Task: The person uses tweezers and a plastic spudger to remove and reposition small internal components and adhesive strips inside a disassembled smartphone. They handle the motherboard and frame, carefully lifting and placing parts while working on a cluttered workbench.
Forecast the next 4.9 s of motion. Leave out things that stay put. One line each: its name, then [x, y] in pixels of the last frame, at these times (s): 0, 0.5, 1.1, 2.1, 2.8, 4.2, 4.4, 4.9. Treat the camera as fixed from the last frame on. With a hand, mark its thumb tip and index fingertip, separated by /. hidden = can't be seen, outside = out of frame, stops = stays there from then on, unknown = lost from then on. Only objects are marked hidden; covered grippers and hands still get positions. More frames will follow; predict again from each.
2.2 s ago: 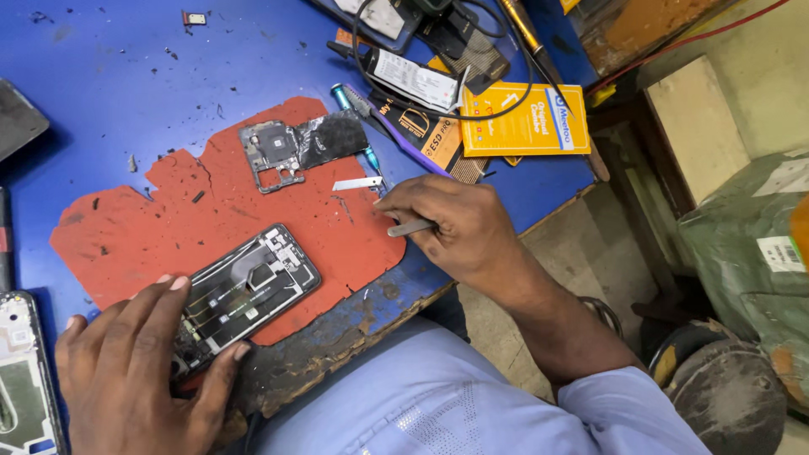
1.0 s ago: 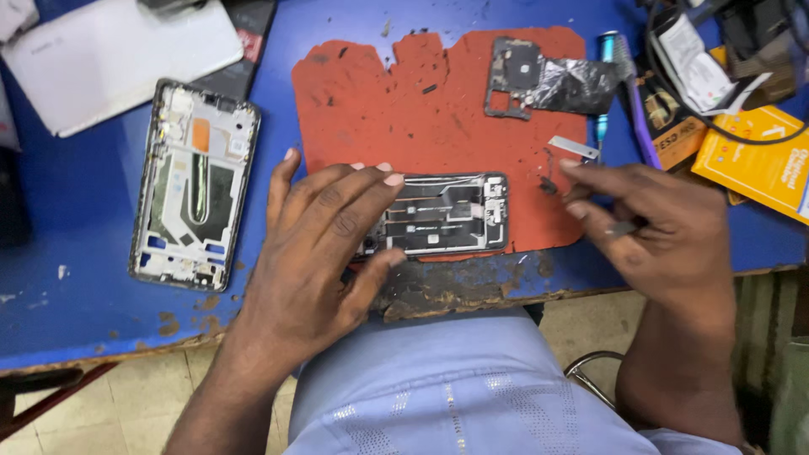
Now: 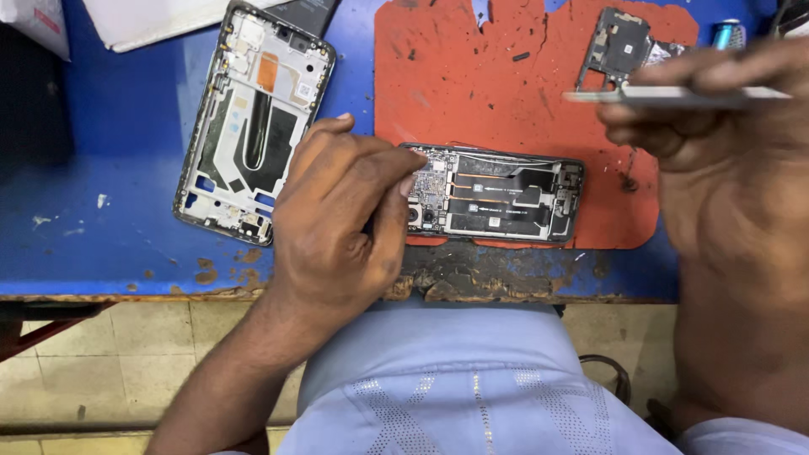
metal tweezers: [683, 97] [628, 136] [594, 163] [590, 180] [595, 177] [581, 184] [581, 177] [587, 173]
left hand: [402, 176]/[417, 156] [409, 177]/[414, 152] [418, 206]/[425, 157] [424, 212]/[431, 153] [426, 218]/[432, 157] [424, 213]/[430, 154] [425, 217]/[429, 154] [420, 209]/[425, 150]
right hand: [777, 94]/[698, 96] [556, 150]/[582, 122] [516, 166]/[521, 151] [515, 178]/[518, 157] [515, 178]/[516, 162] [502, 181]/[505, 160] [498, 176]/[503, 154] [510, 174]/[505, 157]

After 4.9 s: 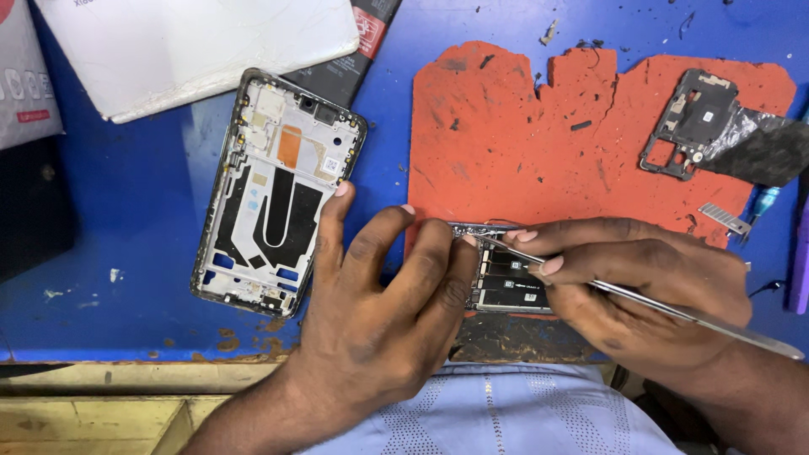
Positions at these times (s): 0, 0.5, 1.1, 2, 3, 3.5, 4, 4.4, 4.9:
metal tweezers: [642, 298] [657, 263] [657, 291] [646, 303] [650, 301] [650, 306] [649, 305] [649, 301] [660, 305]
left hand: [451, 297]/[462, 243] [454, 304]/[463, 252] [458, 299]/[465, 251] [464, 303]/[471, 250] [464, 304]/[474, 256] [464, 307]/[473, 254] [464, 302]/[473, 253] stops
right hand: [551, 271]/[551, 265] [567, 249]/[599, 229] [556, 267]/[567, 261] [549, 273]/[563, 271] [556, 275]/[565, 271] [546, 273]/[564, 268] [545, 270]/[563, 262] [548, 264]/[565, 261] [558, 267]/[581, 267]

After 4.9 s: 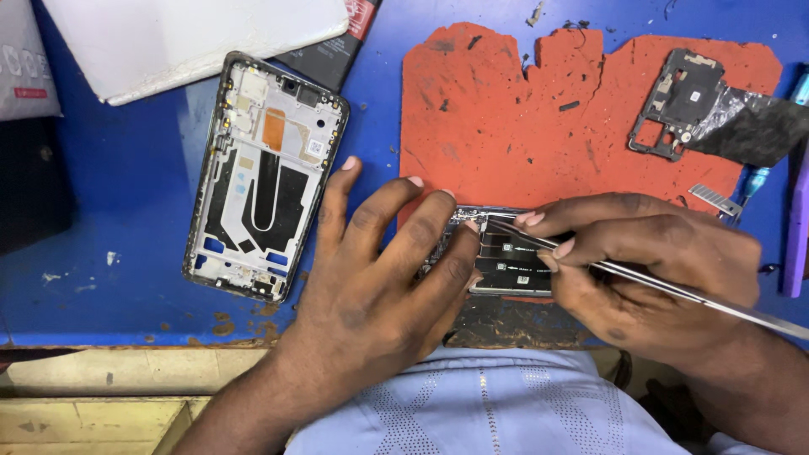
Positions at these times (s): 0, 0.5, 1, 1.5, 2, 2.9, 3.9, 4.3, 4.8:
metal tweezers: [651, 279] [652, 269] [648, 270] [637, 249] [627, 231] [568, 214] [512, 220] [514, 222] [551, 225]
right hand: [551, 248]/[572, 244] [552, 244]/[570, 240] [550, 241]/[567, 237] [734, 199]/[698, 191] [597, 226]/[607, 218] [551, 237]/[604, 217] [500, 237]/[558, 223] [497, 242]/[550, 218] [557, 244]/[588, 224]

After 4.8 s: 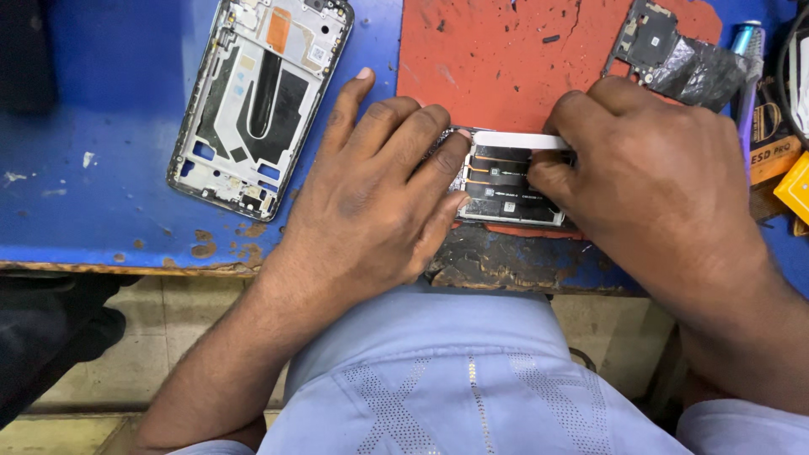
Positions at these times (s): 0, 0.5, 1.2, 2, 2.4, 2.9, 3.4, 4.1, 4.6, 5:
metal tweezers: [537, 142] [606, 135] [577, 185] [511, 188] [512, 202] [581, 190] [568, 188] [586, 207] [599, 198] [598, 199]
left hand: [459, 204]/[460, 140] [463, 213]/[486, 152] [466, 225]/[482, 118] [469, 227]/[483, 120] [469, 230]/[480, 116] [475, 228]/[475, 106] stops
right hand: [542, 161]/[570, 136] [598, 133]/[585, 117] [590, 176]/[554, 129] [529, 174]/[499, 139] [522, 180]/[499, 151] [583, 177]/[567, 136] [573, 172]/[554, 133] [595, 174]/[574, 136] stops

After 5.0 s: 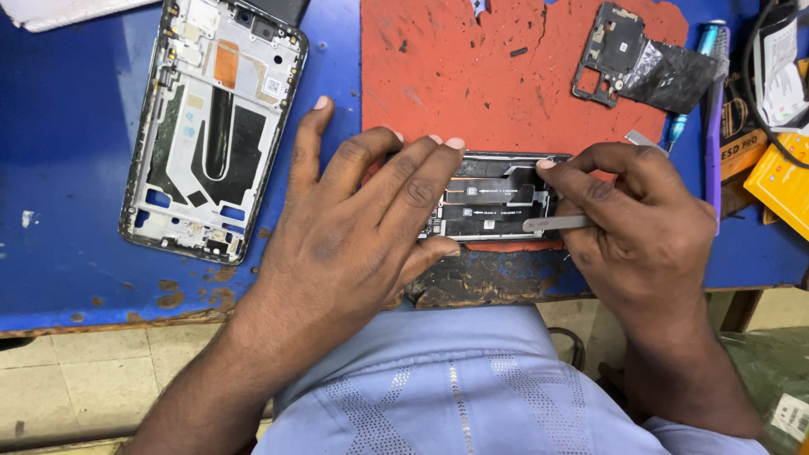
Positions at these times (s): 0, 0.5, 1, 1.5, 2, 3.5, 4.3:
metal tweezers: [575, 222] [575, 217] [545, 215] [505, 217] [485, 218] [498, 220] hidden
left hand: [455, 258]/[449, 142] [454, 258]/[451, 143] [452, 259]/[447, 147] [448, 263]/[449, 149] [447, 260]/[442, 155] [453, 263]/[450, 174] [449, 261]/[449, 172]
right hand: [574, 194]/[554, 158] [567, 192]/[553, 158] [560, 204]/[525, 159] [521, 202]/[489, 162] [496, 205]/[461, 161] [508, 201]/[481, 161] [762, 187]/[726, 179]

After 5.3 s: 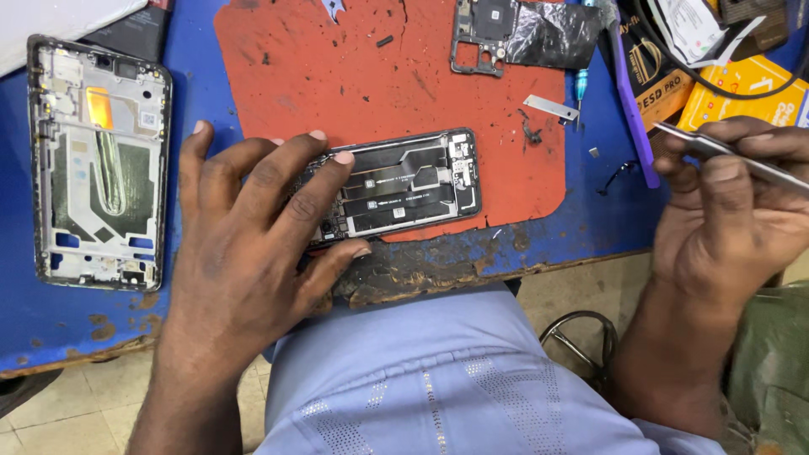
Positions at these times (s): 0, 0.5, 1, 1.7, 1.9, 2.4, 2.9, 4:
metal tweezers: [740, 157] [758, 170] [757, 194] [753, 193] [719, 208] [628, 248] [695, 205] [557, 287]
small black flex cable: [617, 174] [617, 174] [617, 174] [617, 174] [617, 174] [614, 201] [611, 227] [470, 267]
left hand: [368, 251]/[342, 163] [363, 244]/[330, 160] [346, 216]/[311, 154] [331, 203]/[308, 152] [329, 199]/[310, 151] [329, 204]/[313, 156] [399, 249]/[395, 210] [461, 284]/[457, 267]
right hand: [761, 168]/[737, 158] [771, 182]/[755, 171] [765, 187]/[745, 187] outside/[755, 190] [655, 186]/[660, 172] [600, 198]/[610, 197] [639, 225]/[619, 223] [469, 271]/[476, 251]

